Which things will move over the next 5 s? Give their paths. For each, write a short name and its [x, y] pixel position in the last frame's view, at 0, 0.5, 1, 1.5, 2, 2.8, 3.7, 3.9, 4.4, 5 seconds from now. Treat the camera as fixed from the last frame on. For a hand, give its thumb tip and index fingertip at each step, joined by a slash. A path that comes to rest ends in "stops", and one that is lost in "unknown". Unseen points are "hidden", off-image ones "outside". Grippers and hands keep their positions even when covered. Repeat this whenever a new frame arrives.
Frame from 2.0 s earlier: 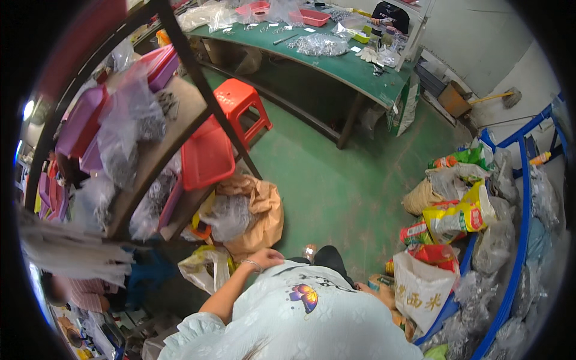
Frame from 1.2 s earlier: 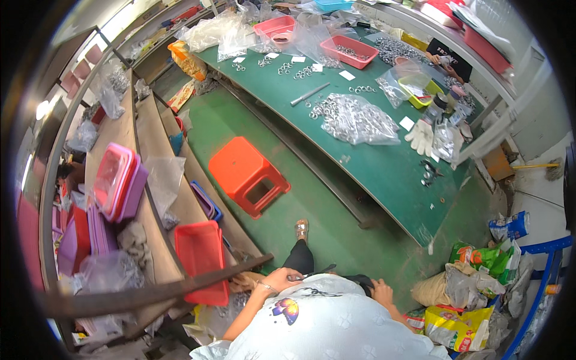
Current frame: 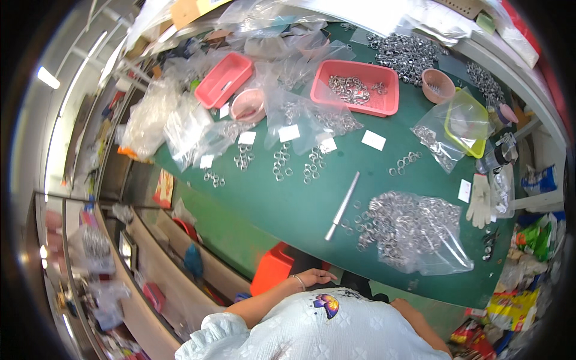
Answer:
tapered metal ring sizing stick: [343, 206] [343, 206] [343, 206] [343, 206] [343, 206] [343, 206] [346, 205] [348, 199] [359, 225] [361, 244]
left hand: [330, 280]/[336, 280] [288, 273]/[297, 275] [295, 258]/[301, 253] [295, 243]/[295, 228] [290, 247]/[288, 231] [302, 240]/[301, 228] [299, 231]/[298, 221] [293, 231]/[290, 219] [323, 232]/[329, 221] [358, 199]/[364, 197]
right hand: [384, 312]/[391, 311] [332, 303]/[335, 305] [335, 293]/[341, 294] [257, 282]/[254, 272] [167, 326]/[166, 323] [274, 187]/[291, 175] [335, 218]/[343, 217] [337, 213]/[347, 213] [356, 250]/[366, 245] [355, 269]/[366, 263]

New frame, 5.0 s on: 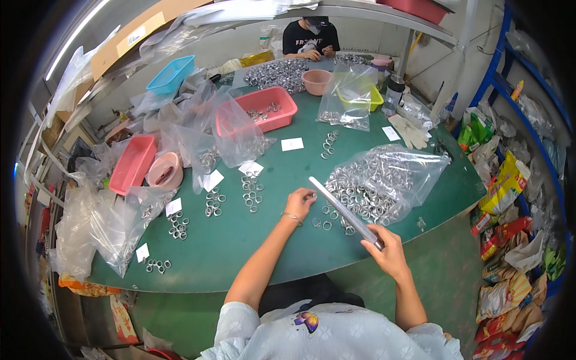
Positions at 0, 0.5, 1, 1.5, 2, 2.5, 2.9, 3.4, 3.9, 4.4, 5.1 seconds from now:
tapered metal ring sizing stick: [347, 214] [322, 229] [313, 235] [308, 243] [305, 244] [302, 247] [306, 242] [306, 247] [287, 251] [285, 258] [283, 261]
silver ring: [314, 195] [269, 198] [251, 205] [257, 223] [256, 221] [268, 227] [235, 207] [253, 225] [272, 238] [274, 245] [276, 247]
left hand: [312, 200]/[315, 193] [264, 205]/[268, 192] [255, 214]/[253, 199] [264, 232]/[262, 210] [262, 228]/[261, 212] [275, 236]/[274, 223] [243, 216]/[237, 204] [266, 237]/[260, 219] [282, 255]/[283, 238] [280, 266]/[287, 248] [283, 269]/[288, 250]
right hand: [363, 243]/[368, 228] [344, 252]/[347, 236] [333, 258]/[335, 241] [332, 264]/[333, 246] [332, 266]/[333, 248] [328, 266]/[330, 250] [329, 263]/[331, 247] [332, 266]/[333, 248] [320, 271]/[320, 252] [319, 276]/[320, 259] [317, 280]/[318, 262]

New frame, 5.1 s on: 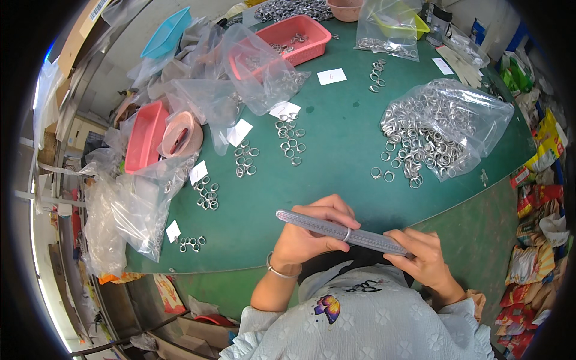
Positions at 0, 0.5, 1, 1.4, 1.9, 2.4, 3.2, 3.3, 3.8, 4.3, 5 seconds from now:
tapered metal ring sizing stick: [346, 234] [349, 231] [345, 216] [288, 230] [280, 240] [318, 220] [425, 173] [424, 175] [395, 190] [397, 180] [390, 161]
silver ring: [347, 235] [348, 230] [330, 216] [274, 232] [266, 243] [204, 242] stops
silver ring: [376, 172] [376, 172] [376, 172] [376, 172] [376, 172] [376, 172] [376, 173] [375, 171] [367, 193] [384, 224] [381, 233]
left hand: [351, 252]/[355, 225] [350, 248]/[354, 220] [333, 218]/[336, 206] [279, 232]/[282, 221] [265, 242]/[268, 231] [211, 241]/[207, 240] [370, 180]/[379, 164] [370, 179]/[375, 162] [367, 205]/[365, 183] [382, 236]/[381, 212] [380, 243]/[380, 220]
right hand: [387, 256]/[389, 234] [386, 254]/[389, 232] [373, 243]/[373, 225] [329, 249]/[324, 232] [317, 250]/[311, 233] [348, 238]/[346, 223] [428, 213]/[427, 200] [427, 216]/[426, 202] [410, 230]/[408, 212] [404, 237]/[401, 235] [383, 225]/[375, 229]

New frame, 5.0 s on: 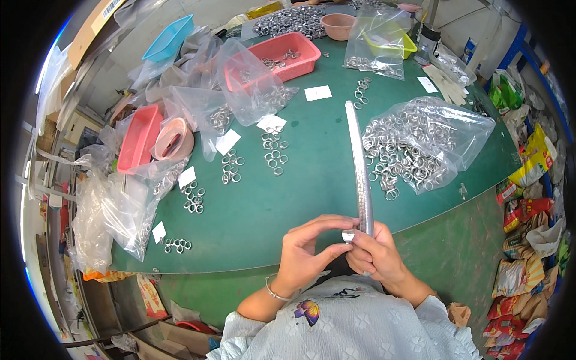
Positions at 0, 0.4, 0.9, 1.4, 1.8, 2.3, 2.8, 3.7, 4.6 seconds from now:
tapered metal ring sizing stick: [361, 171] [357, 173] [384, 165] [391, 177] [411, 177] [424, 184] [393, 201] [383, 213] [383, 140]
silver ring: [348, 236] [344, 237] [349, 225] [338, 187] hidden hidden hidden hidden hidden
silver ring: [364, 169] [364, 169] [364, 169] [364, 169] [364, 169] [365, 170] [355, 166] [341, 184] [356, 202]
left hand: [349, 247]/[349, 225] [345, 247]/[345, 226] [344, 235]/[344, 215] [323, 180]/[334, 178] [342, 108]/[344, 106] [358, 179]/[359, 170] [352, 177]/[350, 164] [338, 196]/[334, 168] [349, 218]/[352, 197]
right hand: [353, 230]/[345, 233] [348, 232]/[342, 238] [358, 226]/[355, 232] [377, 218]/[378, 224] [396, 215]/[396, 222] [408, 217]/[408, 223] [394, 238]/[396, 237] [404, 243]/[409, 233] [364, 219]/[363, 215]

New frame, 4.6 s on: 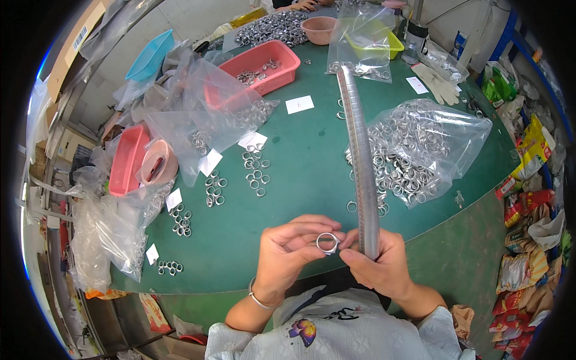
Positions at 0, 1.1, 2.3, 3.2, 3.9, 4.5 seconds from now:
tapered metal ring sizing stick: [362, 162] [345, 236] [308, 290] [308, 285] [299, 262] [319, 247]
silver ring: [327, 243] [276, 263] [295, 306] [293, 305] [244, 276] [224, 204]
left hand: [325, 253]/[328, 229] [280, 261]/[280, 241] [302, 303]/[305, 287] [301, 308]/[305, 286] [245, 269]/[247, 255] [239, 201]/[232, 194]
right hand: [342, 252]/[342, 247] [360, 288]/[358, 273] [339, 308]/[342, 291] [337, 303]/[340, 289] [329, 282]/[336, 272] [334, 274]/[341, 265]

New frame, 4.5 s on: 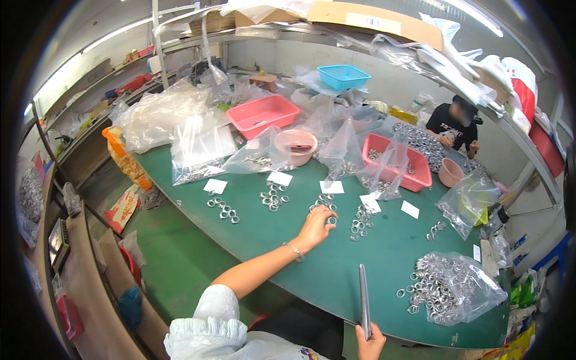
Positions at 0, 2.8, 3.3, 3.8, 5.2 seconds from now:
tapered metal ring sizing stick: [364, 301] [408, 311] [410, 303] [409, 306] [426, 320]
right hand: [360, 327]/[364, 325] [391, 327]/[392, 327] [394, 324]/[395, 323] [391, 328]/[392, 327] [406, 340]/[408, 336]

